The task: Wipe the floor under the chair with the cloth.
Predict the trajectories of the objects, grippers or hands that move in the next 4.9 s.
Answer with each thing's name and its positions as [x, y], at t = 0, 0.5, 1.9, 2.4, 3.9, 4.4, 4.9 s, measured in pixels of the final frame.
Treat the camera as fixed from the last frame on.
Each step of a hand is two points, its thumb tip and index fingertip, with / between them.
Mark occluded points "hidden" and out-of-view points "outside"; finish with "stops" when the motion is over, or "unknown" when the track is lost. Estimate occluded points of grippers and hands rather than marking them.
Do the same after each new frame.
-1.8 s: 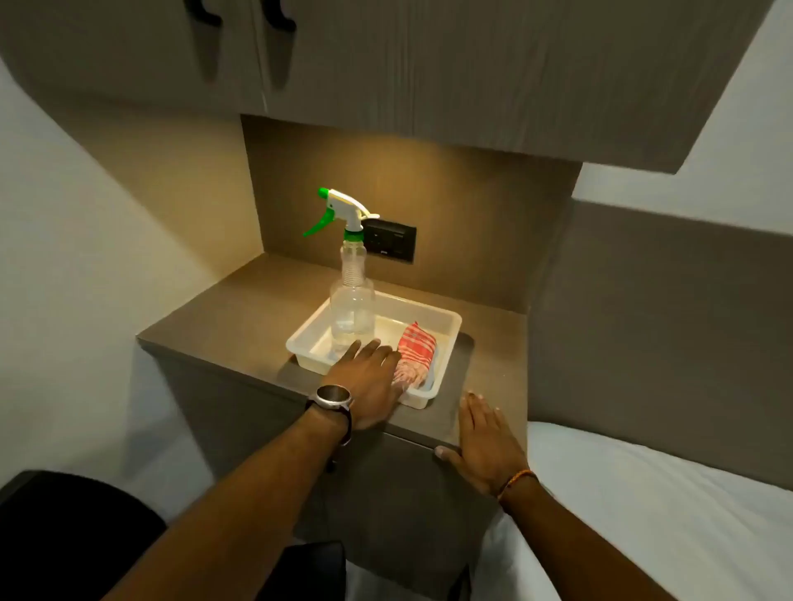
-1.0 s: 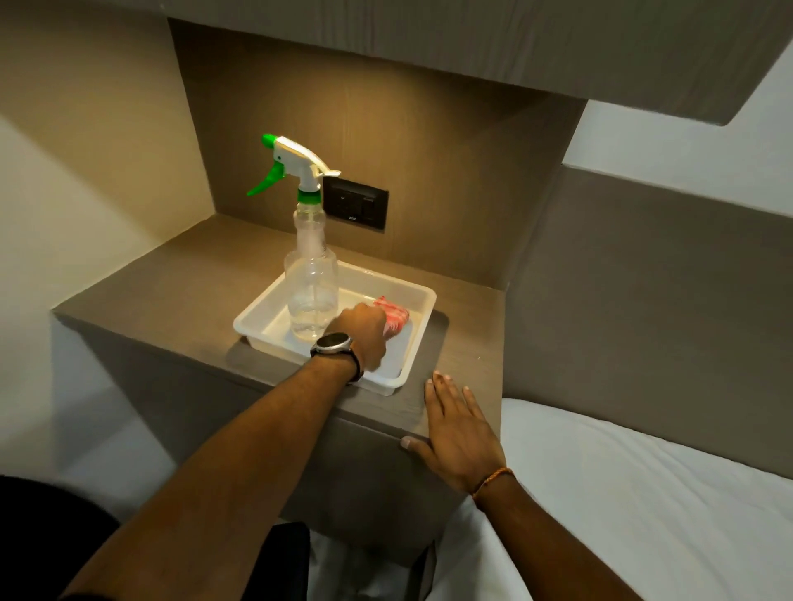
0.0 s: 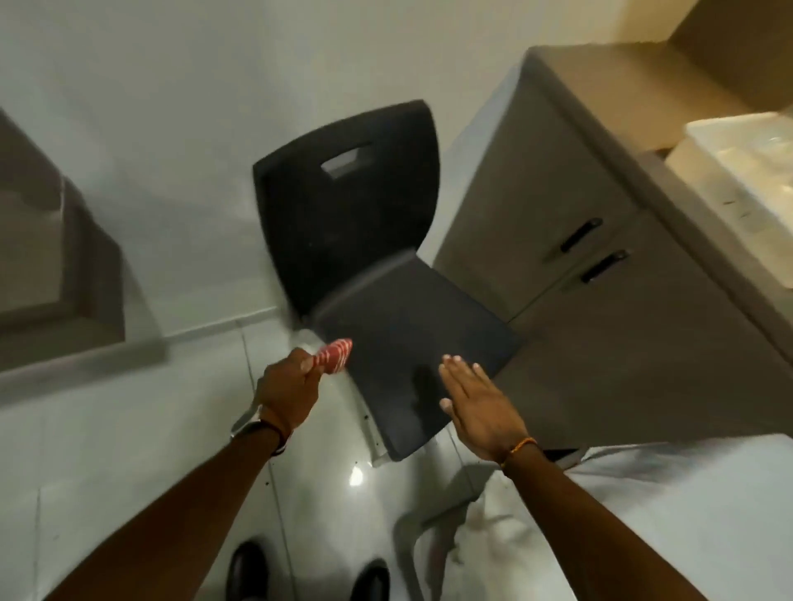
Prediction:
red and white checked cloth: [332, 356] [330, 455] [393, 461] [388, 453] [389, 447] stops
left hand: [322, 358]/[314, 370] [329, 474]/[322, 473] [404, 465]/[383, 435] [376, 467]/[387, 452] [397, 457]/[388, 440] stops
right hand: [445, 395]/[444, 360] [375, 426]/[358, 411] [368, 419]/[361, 408] stops

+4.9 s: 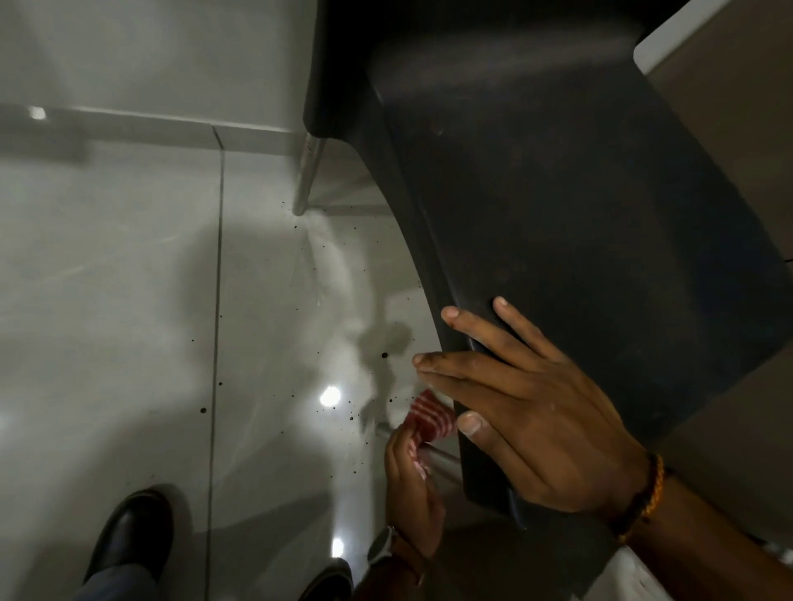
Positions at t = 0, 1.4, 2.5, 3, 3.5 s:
red and white checked cloth: [428, 423] [248, 143] [307, 173] [317, 147] [313, 139]
left hand: [430, 456]/[417, 418] [256, 161]/[260, 142] [302, 207]/[305, 169] [310, 184]/[300, 134] [307, 184]/[305, 125]
right hand: [460, 403]/[430, 364] [377, 175]/[355, 142] [373, 159]/[349, 173] [378, 175]/[354, 172] [400, 192]/[378, 195]

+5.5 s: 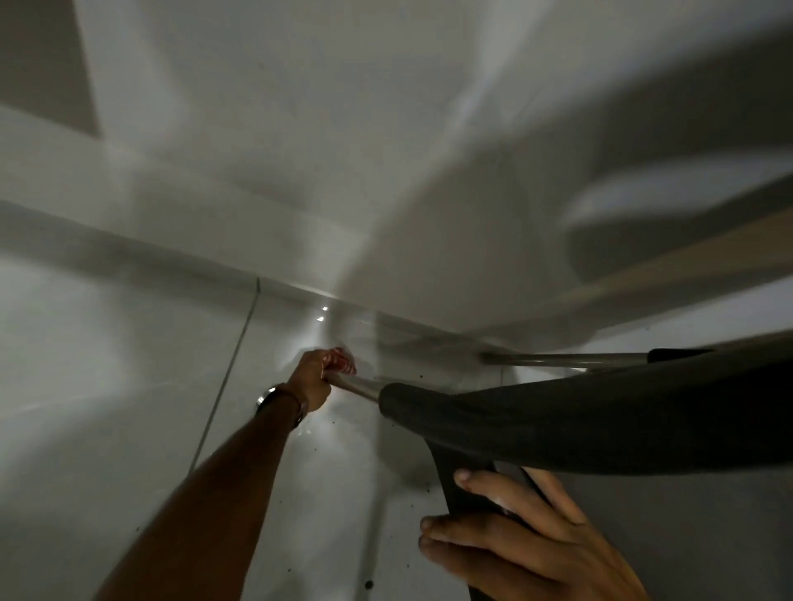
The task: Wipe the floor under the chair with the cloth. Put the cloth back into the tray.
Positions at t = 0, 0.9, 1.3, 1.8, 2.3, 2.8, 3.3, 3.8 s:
red and white checked cloth: [339, 362] [328, 360] [307, 407] hidden hidden hidden hidden hidden
left hand: [316, 389]/[348, 366] [324, 398]/[343, 359] [288, 443]/[323, 403] unknown
right hand: [466, 573]/[434, 542] [483, 591]/[435, 518] [478, 595]/[440, 510] unknown

